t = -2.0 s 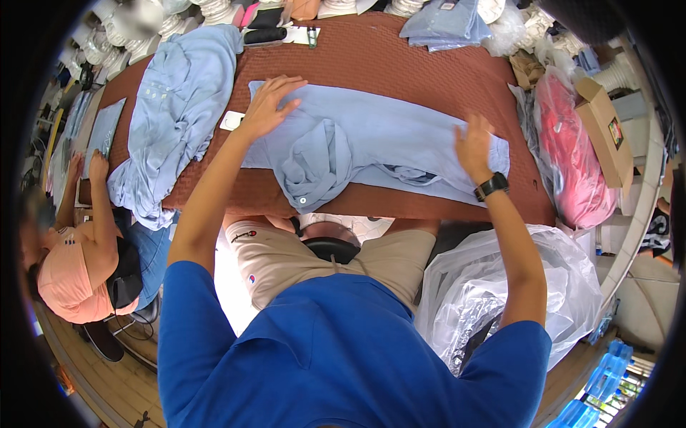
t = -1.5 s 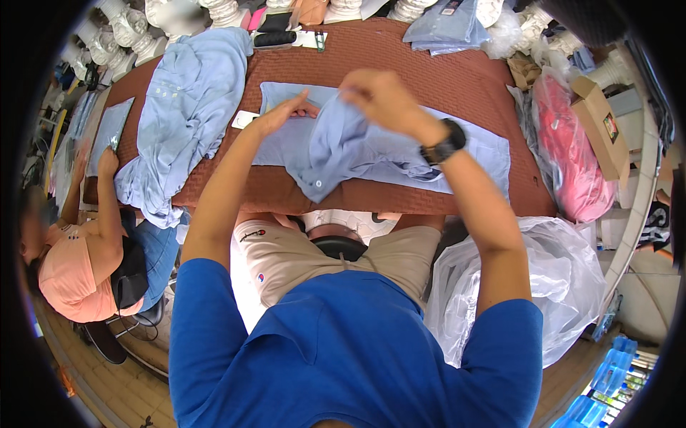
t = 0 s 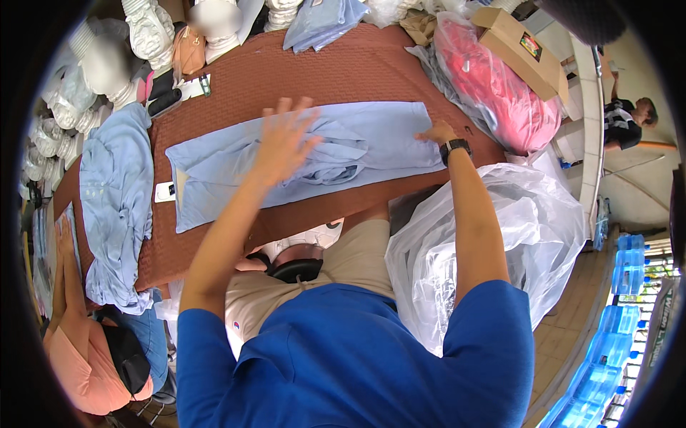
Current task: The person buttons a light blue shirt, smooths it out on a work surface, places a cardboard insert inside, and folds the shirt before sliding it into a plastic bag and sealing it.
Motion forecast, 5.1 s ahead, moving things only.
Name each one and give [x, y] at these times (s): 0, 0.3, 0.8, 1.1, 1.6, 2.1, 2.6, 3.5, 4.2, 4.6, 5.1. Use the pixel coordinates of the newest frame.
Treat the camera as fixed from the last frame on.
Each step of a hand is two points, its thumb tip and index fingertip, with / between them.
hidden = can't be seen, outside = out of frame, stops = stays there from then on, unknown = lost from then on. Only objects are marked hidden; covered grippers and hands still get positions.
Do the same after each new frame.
light blue shirt: [311, 155] [308, 158] [308, 154] [300, 154] [291, 154] [284, 156] [244, 159] [221, 171] [231, 175] [233, 174] [227, 177]
left hand: [314, 140]/[313, 110] [367, 157]/[369, 141] [370, 138]/[370, 132] [371, 117]/[358, 114] [380, 160]/[391, 137] [410, 169]/[401, 160] [234, 173]/[214, 171] [196, 186]/[198, 181] [189, 218]/[176, 222] [205, 224]/[198, 234] [204, 209]/[210, 210]
right hand: [416, 133]/[437, 123] [415, 135]/[419, 132] [424, 138]/[430, 126] [388, 119]/[393, 110] [388, 111]/[390, 106] [378, 101]/[383, 98] [216, 94]/[225, 95] [185, 112]/[192, 109] [178, 148]/[180, 135] [198, 145]/[201, 131] [193, 143]/[198, 133]

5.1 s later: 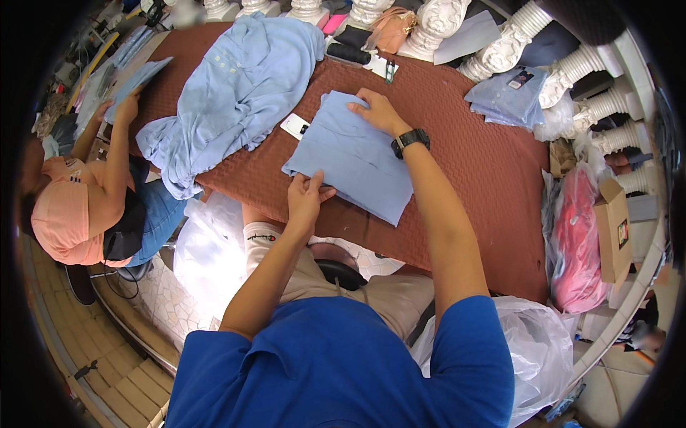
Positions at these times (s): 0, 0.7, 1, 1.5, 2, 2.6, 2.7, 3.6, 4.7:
light blue shirt: [352, 157] [350, 161] [352, 155] [448, 81] [413, 160] stops
left hand: [321, 169]/[322, 173] [300, 165]/[287, 159] [295, 158]/[285, 152] [402, 35]/[410, 29] [344, 174]/[360, 170] [399, 160]/[402, 153] [408, 153]/[410, 141] [412, 135]/[419, 112] [424, 169]/[433, 151]
right hand: [348, 106]/[355, 102] [324, 110]/[333, 95] [332, 96]/[341, 84] [520, 94]/[524, 97] [452, 209]/[452, 201] [446, 178]/[449, 167] [445, 168]/[448, 158] [441, 141]/[454, 124] [522, 337]/[516, 326]

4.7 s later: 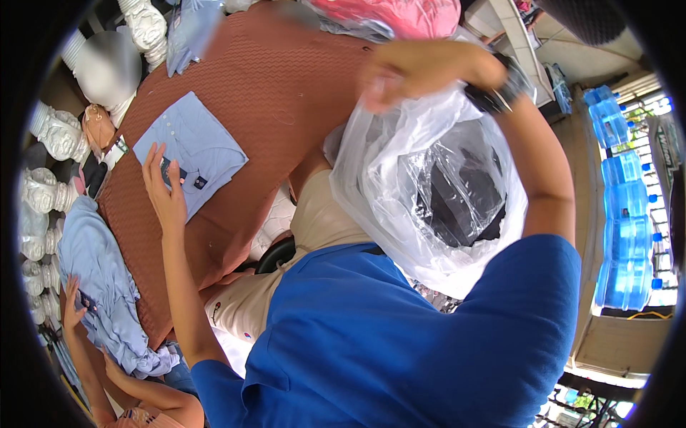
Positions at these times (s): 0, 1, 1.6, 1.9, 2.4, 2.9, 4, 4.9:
light blue shirt: [193, 153] [193, 153] [193, 153] [193, 153] [193, 153] [193, 153] [198, 159] [189, 180]
small clear plastic bag: hidden [339, 192] [118, 48] [161, 63] [134, 90] [59, 150] [141, 207] [112, 151]
left hand: [174, 161]/[166, 145] [315, 200]/[296, 187] unknown
right hand: [389, 104]/[375, 107] [335, 127]/[332, 127] [150, 6]/outside [209, 111]/[219, 96] [161, 92]/[173, 55] [219, 161]/[231, 131] [237, 168]/[242, 158] [118, 127]/[123, 127]

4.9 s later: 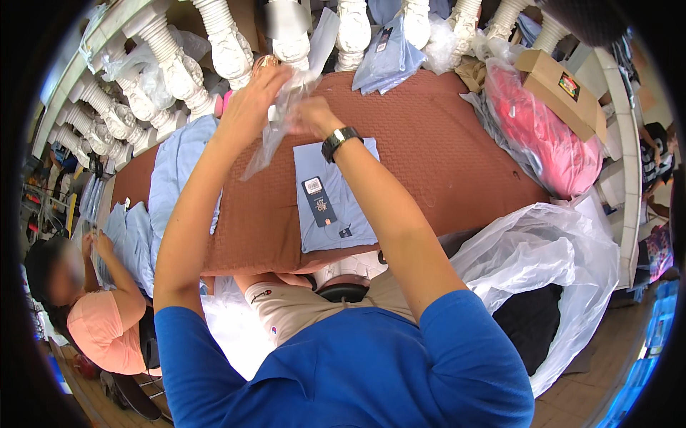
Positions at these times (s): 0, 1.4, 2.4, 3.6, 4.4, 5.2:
light blue shirt: [334, 198] [345, 193] [356, 200] [345, 200] [344, 200] [341, 195]
small clear plastic bag: [279, 118] [313, 111] [317, 119] [325, 126] [332, 127] [332, 126]
left hand: [266, 101]/[291, 71] [305, 149]/[330, 119] [347, 142]/[365, 120] [358, 165]/[376, 148] [344, 171]/[370, 159] [307, 201]/[289, 196]
right hand: [292, 102]/[294, 103] [368, 157]/[371, 148] [361, 144]/[364, 129] [369, 154]/[364, 147] [367, 167]/[379, 156] [369, 194]/[389, 193]

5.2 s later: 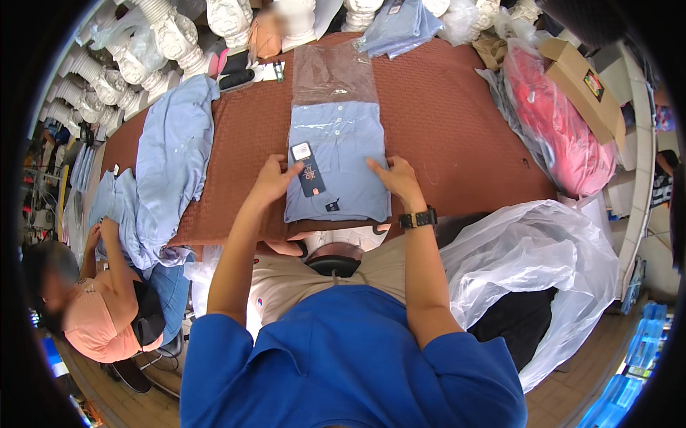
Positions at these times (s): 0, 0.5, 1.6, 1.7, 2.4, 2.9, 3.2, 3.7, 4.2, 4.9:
light blue shirt: [338, 163] [331, 159] [328, 147] [322, 149] [322, 154] [322, 146] stops
small clear plastic bag: [334, 86] [335, 88] [345, 86] stops
left hand: [300, 166]/[282, 159] [265, 167]/[306, 169] [294, 149]/[321, 141] [280, 154]/[309, 138] [321, 181]/[316, 165] [325, 173]/[317, 154] [325, 168]/[318, 152] [324, 167]/[318, 151] [326, 170]/[319, 156] [322, 165]/[317, 153]
right hand: [369, 162]/[390, 163] [368, 176]/[363, 179] [347, 170]/[345, 171] [346, 171]/[344, 169] [372, 154]/[371, 135] [379, 149]/[374, 142] [383, 152]/[382, 134] [368, 147]/[384, 133] [385, 143]/[387, 138] [341, 125]/[337, 116]

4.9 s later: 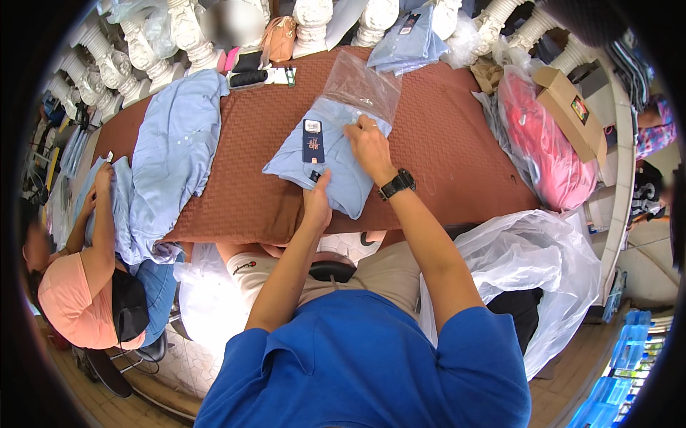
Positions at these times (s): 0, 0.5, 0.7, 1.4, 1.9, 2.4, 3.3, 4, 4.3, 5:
light blue shirt: [330, 153] [339, 144] [343, 136] [352, 147] [345, 156] [346, 157] [349, 159] [351, 162] [349, 158] [351, 154]
left hand: [329, 170]/[323, 159] [342, 163]/[333, 148] [348, 156]/[339, 141] [355, 173]/[353, 163] [356, 185]/[345, 171] [313, 142]/[303, 135] [318, 153]/[303, 139] [332, 154]/[316, 141] [321, 156]/[299, 143] [328, 152]/[326, 131]
right hand: [350, 134]/[347, 125] [350, 144]/[339, 133] [354, 140]/[346, 128] [328, 124]/[323, 116] [344, 155]/[343, 135] [385, 154]/[403, 147] [328, 149]/[332, 140] [339, 130]/[342, 127] [335, 139]/[331, 132] [333, 136]/[326, 128]

